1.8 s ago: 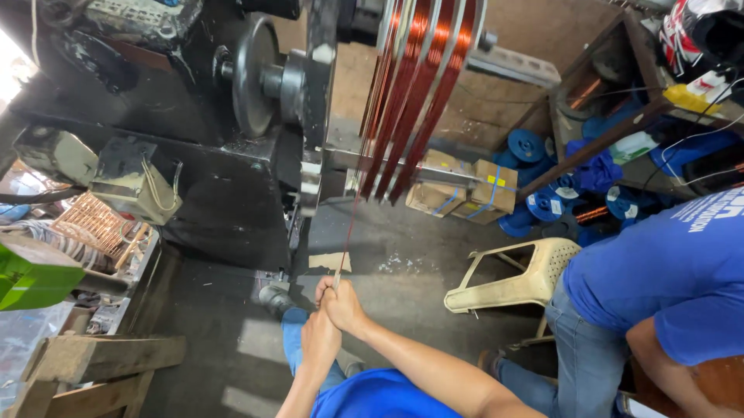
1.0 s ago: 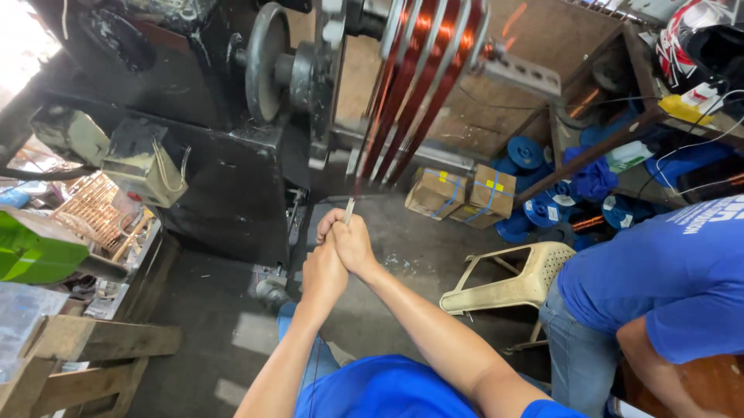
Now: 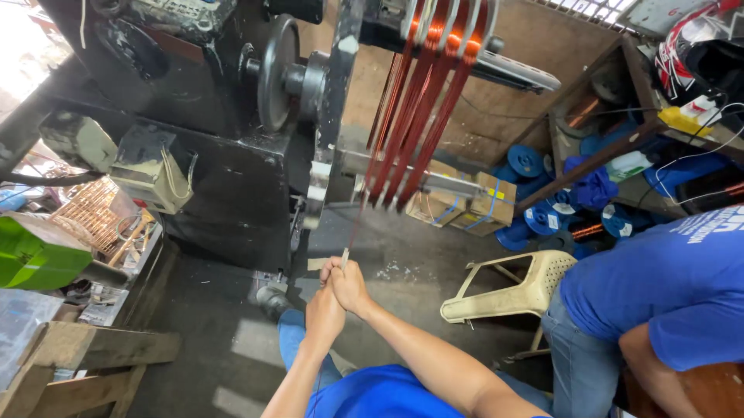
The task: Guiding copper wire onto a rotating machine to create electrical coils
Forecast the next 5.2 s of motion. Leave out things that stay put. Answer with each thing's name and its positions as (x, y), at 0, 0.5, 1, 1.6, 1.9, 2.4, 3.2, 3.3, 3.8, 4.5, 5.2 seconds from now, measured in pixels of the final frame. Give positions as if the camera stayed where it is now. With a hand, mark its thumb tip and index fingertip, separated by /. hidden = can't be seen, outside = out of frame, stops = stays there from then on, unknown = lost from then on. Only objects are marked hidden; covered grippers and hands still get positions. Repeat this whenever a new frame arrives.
copper wire strand: (353, 229) (367, 200) (355, 242) (359, 236) (352, 254) (360, 205) (316, 223) (313, 219) (305, 223) (294, 225) (294, 227)
small whitish wire guide tube: (344, 259) (353, 234) (346, 267) (340, 290) (341, 287) (353, 229) (327, 257) (325, 260) (317, 269) (304, 270) (308, 273)
left hand: (339, 294)/(339, 283) (343, 274)/(343, 254) (344, 297)/(341, 283) (340, 318)/(337, 309) (338, 312)/(336, 303) (353, 268)/(349, 251) (332, 320)/(330, 313) (332, 321)/(329, 315) (320, 308)/(316, 303) (300, 307)/(295, 299) (298, 311)/(293, 308)
right hand: (335, 273)/(322, 281) (338, 248)/(324, 258) (335, 277)/(325, 285) (331, 302)/(322, 308) (331, 296)/(323, 302) (338, 245)/(324, 254) (320, 266)/(312, 259) (321, 270)/(313, 266) (312, 279)/(302, 276) (301, 279)/(293, 279) (304, 282)/(299, 285)

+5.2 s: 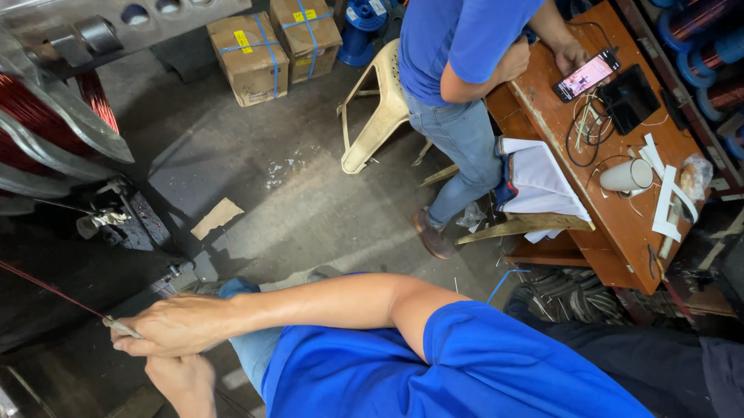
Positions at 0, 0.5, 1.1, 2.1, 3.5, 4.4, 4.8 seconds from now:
copper wire strand: (52, 290) (95, 277) (139, 236) (184, 258) (72, 244) (97, 228) (114, 239)
small whitish wire guide tube: (120, 327) hidden hidden (206, 297) (116, 301) (137, 263) (146, 277)
left hand: (178, 336)/(174, 334) (201, 332)/(199, 322) (242, 325)/(255, 318) (236, 324)/(247, 326) (164, 339)/(185, 368) (166, 311)/(183, 334) (177, 310)/(188, 338)
right hand: (120, 347)/(128, 342) (140, 349)/(134, 346) (131, 347)/(127, 334) (213, 314)/(202, 330) (127, 339)/(116, 353) (131, 292)/(126, 314) (151, 300)/(139, 315)

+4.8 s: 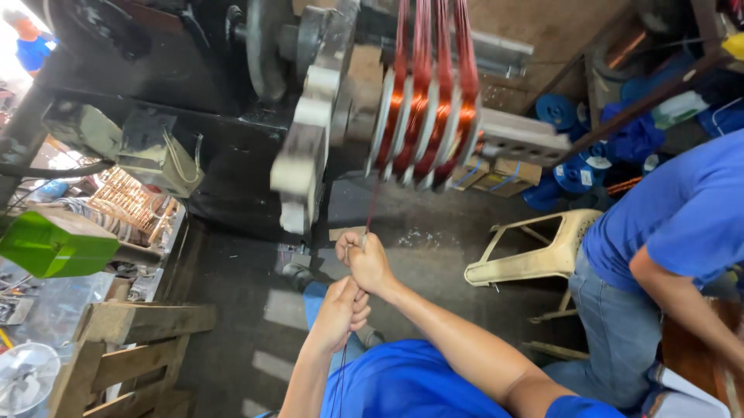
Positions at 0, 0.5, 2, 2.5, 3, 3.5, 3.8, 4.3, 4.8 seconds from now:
copper wire strand: (372, 207) (377, 188) (369, 223) (371, 215) (371, 208) (368, 224) (376, 196) (365, 225) (361, 221)
small whitish wire guide tube: (364, 240) (366, 230) (360, 256) (358, 256) (357, 251) (358, 262) (363, 246) (357, 262) (355, 257)
left hand: (361, 274)/(352, 297) (361, 269)/(358, 291) (353, 286)/(358, 303) (351, 287)/(356, 304) (351, 284)/(347, 303) (354, 295)/(357, 314) (354, 280)/(356, 302) (354, 289)/(353, 308) (352, 289)/(349, 307)
right hand: (353, 256)/(342, 258) (352, 246)/(338, 253) (351, 262)/(341, 270) (348, 262)/(335, 270) (346, 266)/(336, 270) (348, 273)/(338, 281) (350, 256)/(337, 265) (349, 270)/(340, 275) (347, 272)/(339, 275)

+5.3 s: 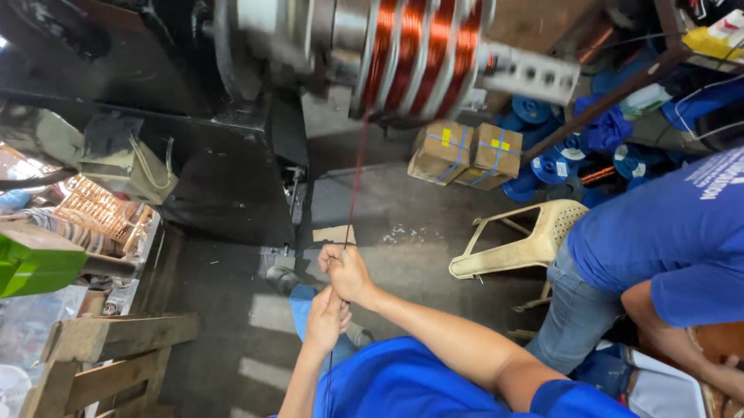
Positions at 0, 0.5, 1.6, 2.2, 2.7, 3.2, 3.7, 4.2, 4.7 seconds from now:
copper wire strand: (356, 192) (349, 220) (361, 178) (360, 183) (362, 180) (358, 211) (360, 193) (368, 170) (356, 213)
small whitish wire guide tube: (344, 253) (342, 261) (349, 230) (350, 227) (358, 206) (349, 243) (352, 230) (356, 219) (350, 247)
left hand: (343, 286)/(339, 305) (341, 293)/(341, 311) (346, 264)/(339, 291) (349, 267)/(345, 296) (352, 247)/(352, 276) (345, 276)/(344, 301) (345, 269)/(343, 298) (348, 258)/(345, 286) (343, 276)/(341, 297)
right hand: (335, 267)/(326, 271) (336, 278)/(326, 281) (337, 248)/(327, 254) (336, 253)/(330, 256) (337, 228)/(329, 234) (341, 260)/(332, 265) (336, 253)/(328, 256) (338, 239)/(332, 245) (338, 259)/(331, 264)

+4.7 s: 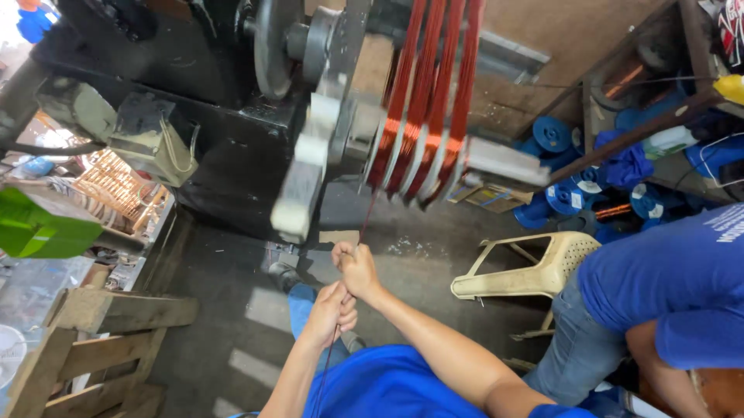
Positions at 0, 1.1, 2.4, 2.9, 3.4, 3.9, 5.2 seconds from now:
copper wire strand: (367, 218) (368, 191) (364, 204) (373, 200) (378, 182) (363, 209) (360, 213)
small whitish wire guide tube: (357, 251) (358, 217) (355, 232) (357, 234) (363, 223) (355, 236) (353, 236)
left hand: (347, 279)/(343, 299) (347, 251)/(343, 274) (346, 262)/(344, 281) (345, 266)/(342, 291) (351, 256)/(347, 282) (345, 267)/(344, 287) (342, 266)/(341, 286)
right hand: (344, 261)/(337, 265) (344, 229)/(332, 237) (343, 242)/(333, 249) (341, 247)/(333, 253) (347, 237)/(340, 242) (342, 247)/(334, 254) (338, 243)/(328, 252)

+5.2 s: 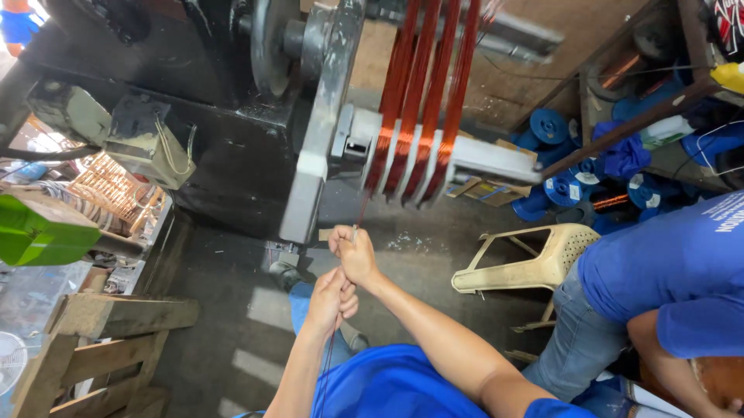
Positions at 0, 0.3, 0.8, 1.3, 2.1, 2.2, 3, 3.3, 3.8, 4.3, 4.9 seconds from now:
copper wire strand: (362, 211) (376, 170) (366, 211) (377, 168) (375, 187) (373, 204) (366, 211) (374, 189) (368, 211) (370, 206) (374, 199)
small whitish wire guide tube: (355, 235) (362, 212) (357, 241) (367, 204) (357, 239) (366, 232) (357, 238) (355, 241) (356, 246) (360, 238) (353, 256)
left hand: (345, 266)/(344, 285) (349, 248)/(348, 274) (348, 272)/(348, 291) (351, 242)/(351, 271) (345, 275)/(342, 302) (354, 270)/(349, 298) (350, 272)/(345, 293) (345, 275)/(340, 302) (346, 278)/(344, 301) (351, 276)/(347, 301) (345, 285)/(342, 304)
right hand: (340, 242)/(330, 251) (341, 225)/(331, 233) (344, 250)/(335, 258) (342, 220)/(334, 227) (339, 256)/(332, 261) (344, 251)/(340, 256) (345, 253)/(338, 258) (339, 256)/(334, 262) (344, 260)/(337, 265) (346, 258)/(340, 262) (342, 267)/(336, 272)

